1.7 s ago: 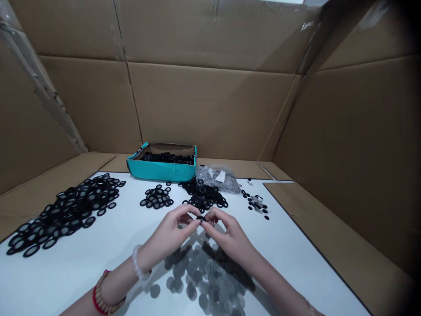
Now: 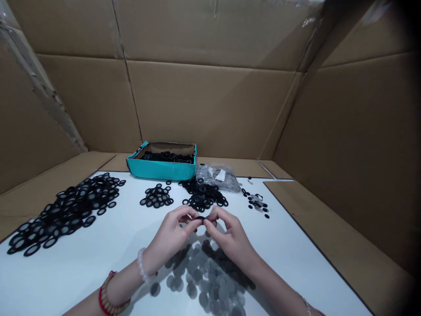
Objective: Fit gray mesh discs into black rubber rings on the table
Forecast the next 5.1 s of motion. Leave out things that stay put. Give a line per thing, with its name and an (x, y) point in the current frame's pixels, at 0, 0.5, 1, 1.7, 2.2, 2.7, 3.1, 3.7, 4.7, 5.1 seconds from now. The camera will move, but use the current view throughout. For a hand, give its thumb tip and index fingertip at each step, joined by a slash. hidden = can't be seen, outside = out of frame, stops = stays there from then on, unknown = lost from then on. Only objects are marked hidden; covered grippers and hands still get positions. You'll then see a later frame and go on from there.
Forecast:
left hand: (203, 220)/(201, 224) (203, 217)/(200, 219) (200, 218)/(202, 220) (202, 219)/(202, 219) (200, 220)/(200, 222) (202, 219)/(200, 222) (202, 219)/(202, 219) (203, 218)/(201, 219) (197, 207)/(203, 206) (199, 212)/(201, 208)

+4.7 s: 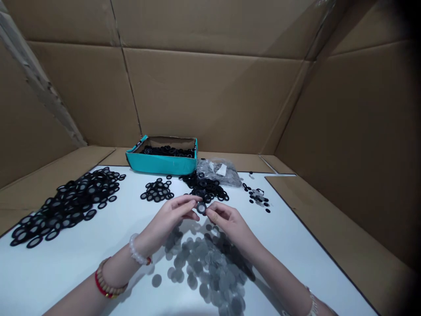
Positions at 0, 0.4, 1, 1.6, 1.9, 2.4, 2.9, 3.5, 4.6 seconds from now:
black rubber ring with gray mesh: (201, 208) (202, 209) (200, 213) (199, 215) (201, 214) (200, 214) (201, 210) (177, 194) hidden
left hand: (198, 201)/(203, 200) (199, 206)/(202, 202) (203, 213)/(200, 207) (202, 216)/(202, 207) (202, 213)/(202, 208) (201, 209)/(203, 210) (200, 207)/(201, 203) (176, 192)/(177, 192) (193, 209)/(192, 207)
right hand: (206, 209)/(209, 220) (206, 210)/(211, 220) (205, 214)/(210, 224) (202, 219)/(207, 227) (207, 216)/(210, 225) (203, 212)/(211, 223) (207, 208)/(211, 220) (207, 230)/(205, 222) (214, 236)/(204, 235)

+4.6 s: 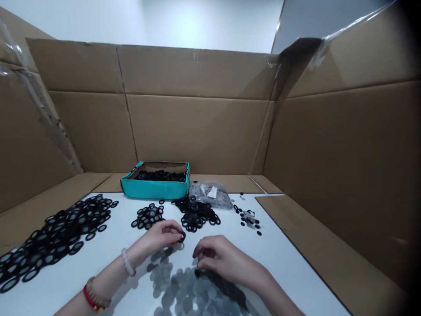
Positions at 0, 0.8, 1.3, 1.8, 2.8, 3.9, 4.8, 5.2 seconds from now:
black rubber ring: (182, 235) (189, 241) (188, 240) (188, 241) (188, 244) (189, 238) stops
gray mesh disc: (197, 262) (192, 240) (188, 241) (188, 241) (188, 244) (189, 239) stops
left hand: (183, 236)/(183, 234) (191, 245)/(191, 239) (189, 239)/(186, 232) (188, 239)/(185, 232) (184, 243)/(191, 239) (189, 236)/(186, 230) (187, 241)/(186, 236) (189, 235)/(189, 234)
right hand: (203, 265)/(193, 265) (191, 241)/(191, 233) (194, 240)/(198, 251) (193, 239)/(200, 250) (194, 244)/(199, 253) (192, 243)/(194, 249) (193, 244)/(201, 254) (194, 238)/(201, 250)

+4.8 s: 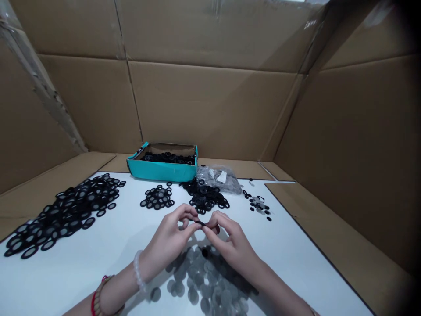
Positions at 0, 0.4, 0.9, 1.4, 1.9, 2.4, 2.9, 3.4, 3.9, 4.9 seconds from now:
left hand: (199, 223)/(198, 218) (203, 218)/(202, 217) (208, 229)/(207, 221) (206, 223)/(203, 218) (205, 224)/(204, 216) (202, 219)/(202, 212) (206, 224)/(204, 216) (204, 226)/(200, 216) (203, 221)/(200, 214) (203, 219)/(204, 219)
right hand: (206, 227)/(214, 237) (208, 221)/(214, 233) (210, 221)/(216, 232) (208, 221)/(209, 225) (207, 221)/(207, 229) (209, 221)/(208, 218) (206, 222)/(204, 223) (207, 221)/(209, 230) (208, 223)/(211, 234) (206, 224)/(207, 229)

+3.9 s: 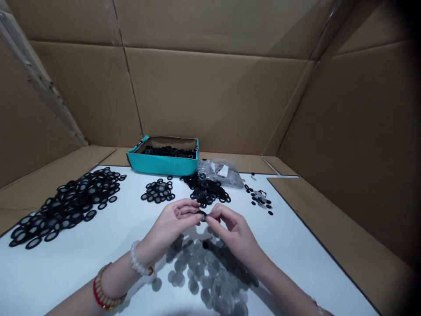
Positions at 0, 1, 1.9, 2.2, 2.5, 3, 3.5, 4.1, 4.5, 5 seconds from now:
black rubber ring: (202, 215) (202, 214) (201, 217) (201, 213) (201, 217) (200, 216) (201, 219) (201, 215) (201, 220) (164, 189)
gray mesh disc: (202, 216) (202, 215) (201, 217) (201, 214) (201, 217) (200, 217) (201, 220) (201, 215) (201, 220) (164, 189)
left hand: (204, 215)/(201, 207) (203, 212)/(204, 213) (199, 215)/(202, 218) (203, 213)/(204, 215) (203, 218)/(202, 218) (201, 217)/(201, 221) (203, 219)/(199, 224) (201, 209)/(206, 217) (204, 219)/(202, 211) (165, 189)/(166, 190)
right hand: (209, 217)/(212, 228) (207, 218)/(208, 222) (206, 221)/(211, 230) (205, 219)/(206, 223) (205, 221)/(208, 229) (206, 219)/(211, 230) (207, 220)/(212, 233) (206, 215)/(212, 229) (206, 217)/(214, 230) (203, 253)/(201, 239)

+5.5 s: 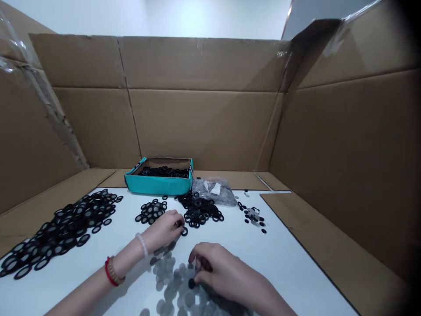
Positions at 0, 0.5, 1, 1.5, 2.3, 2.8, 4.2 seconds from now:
gray mesh disc: hidden (195, 262) (196, 240) (198, 234) (195, 235) stops
left hand: (184, 228)/(186, 229) (187, 233)/(183, 230) (198, 238)/(198, 235) (196, 235)/(195, 230) (196, 238)/(196, 229) (196, 234)/(194, 226) (199, 233)/(197, 227)
right hand: (200, 281)/(194, 272) (197, 265)/(194, 263) (194, 236)/(199, 238) (199, 227)/(204, 231) (197, 231)/(202, 240) (199, 233)/(204, 242) (198, 235)/(207, 245)

